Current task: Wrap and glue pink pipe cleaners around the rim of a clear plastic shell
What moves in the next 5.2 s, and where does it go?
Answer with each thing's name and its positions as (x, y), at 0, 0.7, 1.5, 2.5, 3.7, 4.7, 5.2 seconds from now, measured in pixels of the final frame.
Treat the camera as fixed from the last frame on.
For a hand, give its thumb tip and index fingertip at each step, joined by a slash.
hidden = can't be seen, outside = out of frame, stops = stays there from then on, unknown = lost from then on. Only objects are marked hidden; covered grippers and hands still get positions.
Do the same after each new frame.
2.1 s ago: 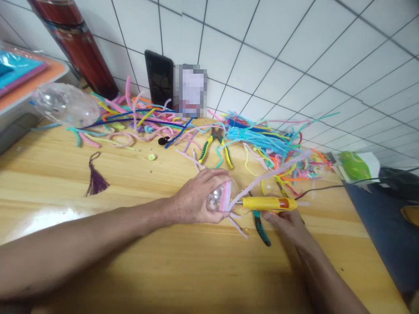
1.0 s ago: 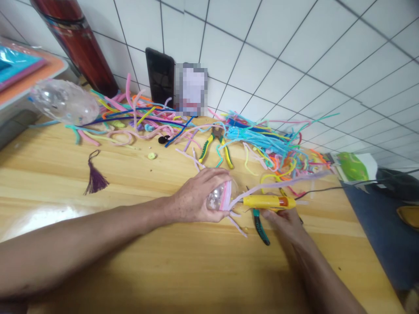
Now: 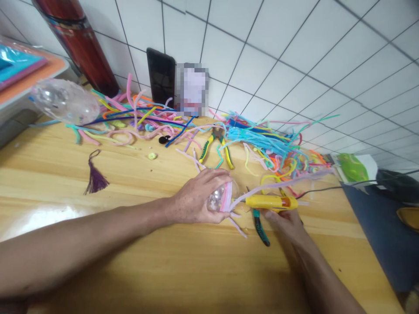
yellow hot glue gun: (272, 202) (272, 202) (272, 200) (273, 199) (270, 202) (263, 199) (264, 198)
long pale pink pipe cleaner strand: (276, 184) (280, 190) (271, 177) (265, 179) (264, 194) (277, 202) (278, 204)
left hand: (227, 213)/(235, 181) (226, 212)/(235, 180) (226, 210)/(233, 178) (224, 208)/(233, 179) (221, 215)/(237, 185) (223, 218)/(238, 190) (223, 219)/(239, 190)

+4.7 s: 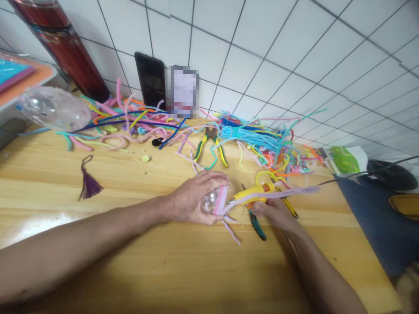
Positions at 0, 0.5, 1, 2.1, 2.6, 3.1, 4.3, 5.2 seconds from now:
yellow hot glue gun: (254, 194) (254, 193) (255, 193) (321, 173) (330, 192) (336, 205) (344, 223) (344, 223)
long pale pink pipe cleaner strand: (268, 196) (270, 198) (270, 195) (255, 184) (250, 187) (243, 186) (267, 186) (262, 180)
right hand: (253, 202)/(248, 208) (254, 203)/(249, 207) (255, 202)/(249, 208) (309, 180)/(303, 191) unknown

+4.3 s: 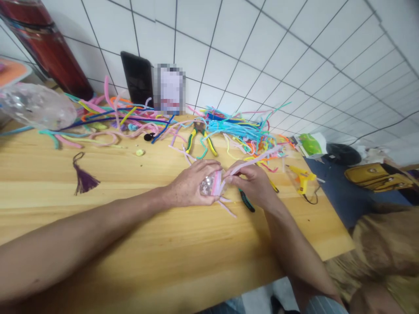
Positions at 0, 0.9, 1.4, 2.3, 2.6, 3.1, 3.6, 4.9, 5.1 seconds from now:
long pale pink pipe cleaner strand: (250, 161) (246, 158) (242, 152) (230, 151) (227, 153) (220, 157) (219, 158) stops
left hand: (215, 196)/(223, 171) (216, 197)/(224, 171) (216, 197)/(223, 171) (215, 196)/(228, 164) (215, 197)/(229, 171) (214, 198)/(226, 176) stops
right hand: (222, 177)/(224, 182) (218, 174)/(223, 180) (218, 175)/(225, 178) (220, 172)/(223, 168) (220, 169)/(221, 165) (220, 164)/(220, 161) (227, 182)/(222, 183) (234, 183)/(229, 180) (230, 183)/(229, 180)

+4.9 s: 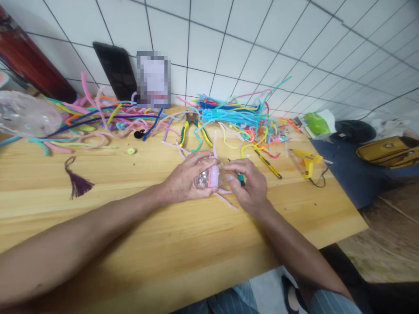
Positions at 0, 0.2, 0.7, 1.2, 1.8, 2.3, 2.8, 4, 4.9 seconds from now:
clear plastic shell with pink-wrapped rim: (209, 177) (209, 178) (209, 178) (210, 178) (210, 177) (206, 166) (205, 163) (198, 147) (209, 178)
long pale pink pipe cleaner strand: (215, 150) (215, 151) (216, 151) (216, 152) (216, 150) (219, 184) (219, 182) (203, 170) (208, 149)
left hand: (214, 187)/(221, 163) (213, 187)/(221, 164) (213, 187)/(221, 164) (213, 188)/(221, 165) (212, 186)/(220, 163) (212, 179)/(215, 154) (206, 162)/(204, 144) (198, 146)/(194, 124) (214, 188)/(215, 161)
right hand: (228, 174)/(223, 171) (225, 174)/(223, 170) (225, 173)/(222, 165) (228, 172)/(226, 165) (222, 184)/(214, 174) (241, 180)/(236, 186) (233, 175)/(230, 172) (212, 166)/(212, 154) (217, 188)/(218, 171)

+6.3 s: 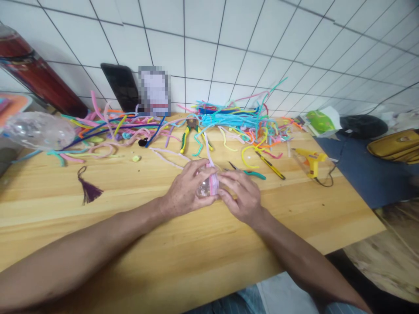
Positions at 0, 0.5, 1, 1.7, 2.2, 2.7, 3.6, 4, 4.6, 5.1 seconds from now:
long pale pink pipe cleaner strand: (209, 154) (209, 153) (215, 152) (220, 150) (224, 155) (231, 181) (218, 162) (206, 160) (206, 158) (212, 157)
left hand: (214, 193)/(218, 170) (214, 193)/(219, 171) (216, 196)/(223, 173) (216, 191)/(216, 163) (218, 190)/(214, 162) (218, 201)/(221, 167) (217, 196)/(217, 171) (212, 189)/(217, 172) (212, 187)/(216, 170) (213, 183)/(214, 169)
right hand: (221, 187)/(213, 179) (217, 186)/(221, 169) (214, 189)/(212, 164) (209, 192)/(212, 167) (209, 196)/(214, 165) (210, 201)/(221, 163) (209, 201)/(216, 165) (206, 200)/(214, 163) (211, 196)/(213, 163) (211, 196)/(212, 163)

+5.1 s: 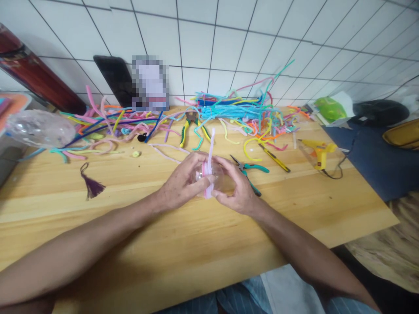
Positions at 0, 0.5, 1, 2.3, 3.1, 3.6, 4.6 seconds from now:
long pale pink pipe cleaner strand: (211, 151) (213, 152) (214, 152) (206, 152) (206, 153) (211, 150) (218, 158)
left hand: (212, 177)/(214, 163) (214, 173)/(211, 166) (215, 171)/(210, 166) (214, 167)/(206, 166) (212, 166)/(205, 166) (212, 181)/(212, 167) (214, 190)/(220, 166)
right hand: (212, 191)/(211, 157) (212, 191)/(212, 157) (211, 191)/(212, 158) (214, 191)/(205, 181) (214, 190)/(204, 178) (214, 194)/(206, 183) (217, 193)/(212, 170)

